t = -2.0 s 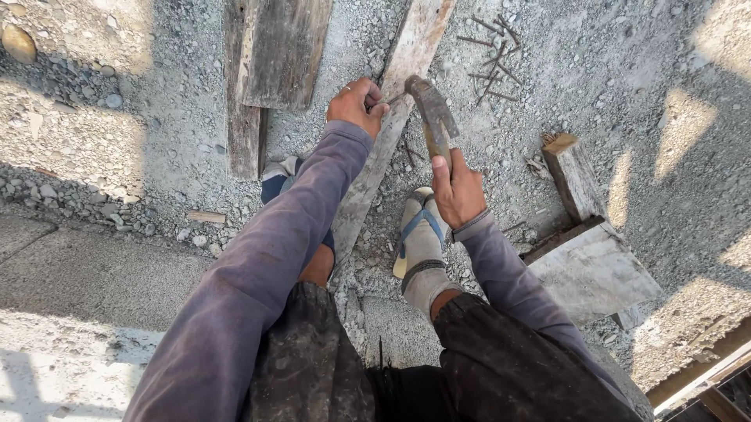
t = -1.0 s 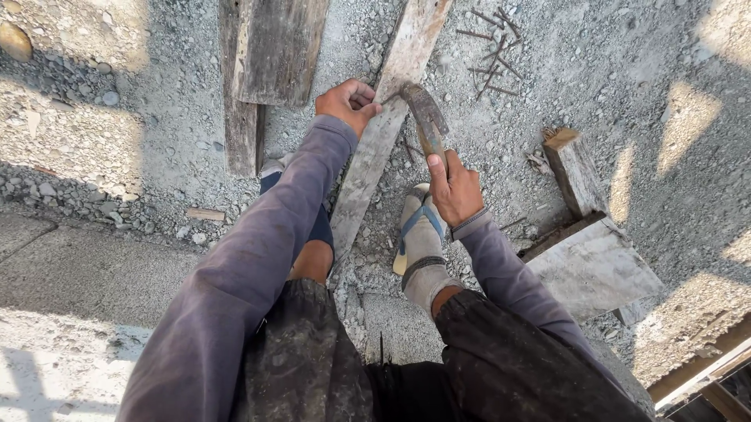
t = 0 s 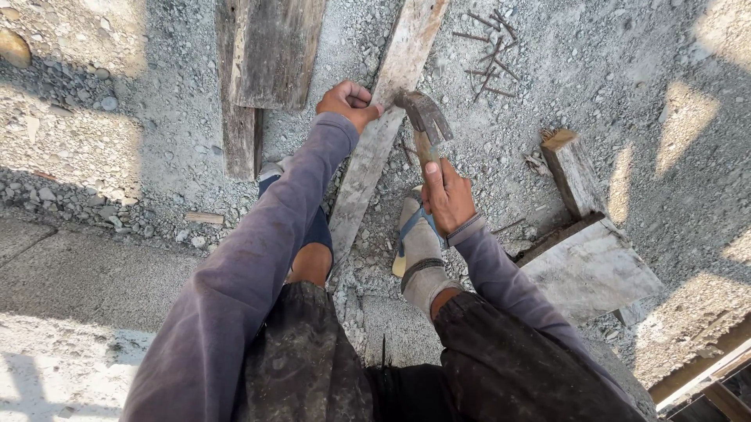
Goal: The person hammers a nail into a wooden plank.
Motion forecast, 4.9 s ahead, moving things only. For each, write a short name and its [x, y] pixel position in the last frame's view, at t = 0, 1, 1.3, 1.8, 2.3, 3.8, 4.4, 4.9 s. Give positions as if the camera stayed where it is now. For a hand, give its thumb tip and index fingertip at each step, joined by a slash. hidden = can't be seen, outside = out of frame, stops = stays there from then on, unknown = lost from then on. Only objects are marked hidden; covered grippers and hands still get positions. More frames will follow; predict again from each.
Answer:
claw hammer: [427, 128] [451, 143] [424, 137] [423, 135] [454, 142] [419, 127] stops
left hand: [378, 108]/[368, 101] [389, 120]/[365, 98] [389, 119]/[362, 96] [390, 120]/[362, 96] [390, 122]/[361, 98] [381, 116]/[365, 102] stops
right hand: [429, 164]/[422, 189] [451, 187]/[428, 181] [432, 174]/[429, 190] [427, 176]/[427, 183] [454, 187]/[433, 170] [426, 167]/[420, 180] [422, 161]/[427, 174] [427, 160]/[427, 179]

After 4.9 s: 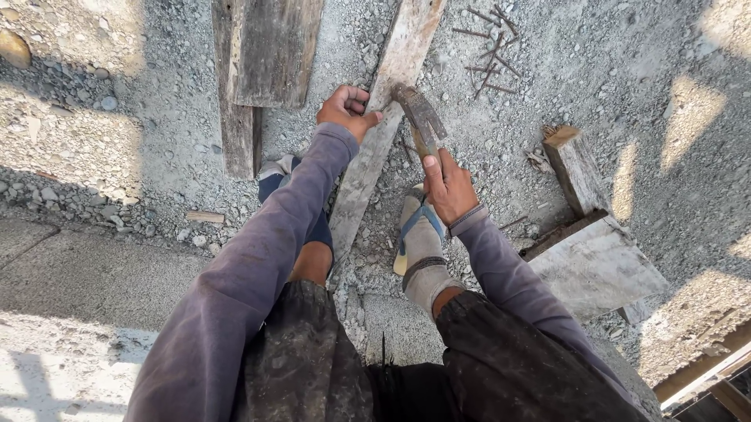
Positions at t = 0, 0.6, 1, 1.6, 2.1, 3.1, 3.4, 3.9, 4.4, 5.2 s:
claw hammer: [421, 121] [427, 140] [413, 136] [447, 142] [419, 149] [418, 139] [445, 144] [435, 129] [446, 119] [448, 148]
left hand: [379, 116]/[366, 100] [375, 109]/[367, 97] [374, 112]/[367, 100] [374, 109]/[367, 99] [379, 112]/[367, 98] [377, 117]/[368, 97] [361, 121]/[368, 97] [371, 117]/[369, 99] [379, 114]/[366, 98] [380, 117]/[370, 99]
right hand: [429, 158]/[429, 176] [432, 182]/[431, 169] [414, 169]/[420, 172] [443, 185]/[432, 163] [426, 183]/[427, 197] [430, 177]/[426, 159] [444, 188]/[434, 162] [440, 170]/[436, 191] [448, 170]/[430, 169] [446, 191]/[419, 188]

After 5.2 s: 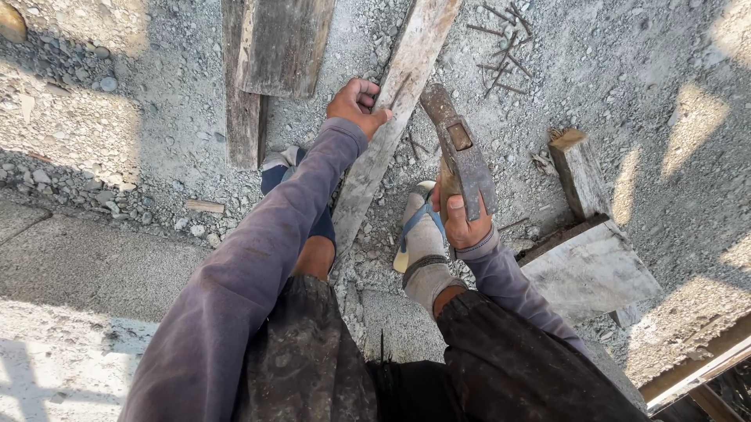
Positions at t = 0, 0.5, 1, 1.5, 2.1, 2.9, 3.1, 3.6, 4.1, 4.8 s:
claw hammer: [459, 149] [420, 128] [457, 128] [418, 122] [465, 121] [432, 135] [437, 131] [465, 115] [459, 104] [459, 109]
left hand: [386, 113]/[376, 94] [382, 113]/[373, 95] [387, 114]/[375, 93] [383, 108]/[373, 94] [387, 106]/[376, 93] [390, 99]/[376, 91] stops
right hand: [455, 192]/[426, 188] [419, 163]/[426, 177] [448, 178]/[434, 173] [414, 161]/[428, 172] [456, 170]/[433, 168] [420, 177]/[427, 190] [416, 178]/[436, 181] [450, 166]/[447, 151] [454, 156]/[451, 135] [460, 163]/[450, 141]

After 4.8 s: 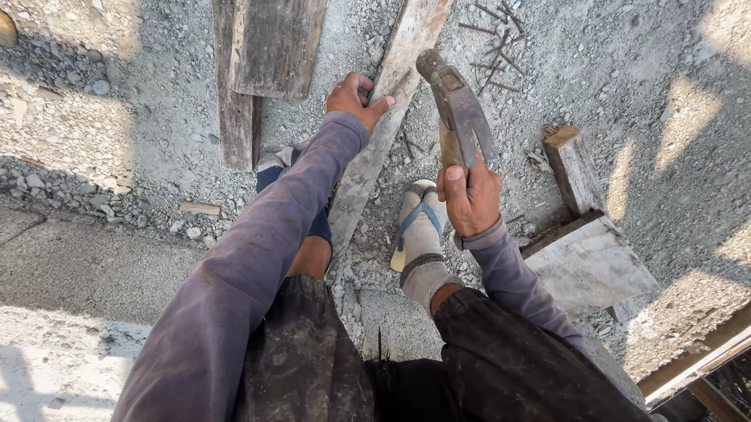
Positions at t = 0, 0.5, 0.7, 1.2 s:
claw hammer: [455, 109] [426, 114] [449, 114] [431, 121]
right hand: [457, 163]/[447, 141] [437, 161]/[437, 171] [454, 166]/[439, 143] [436, 161]/[435, 182]

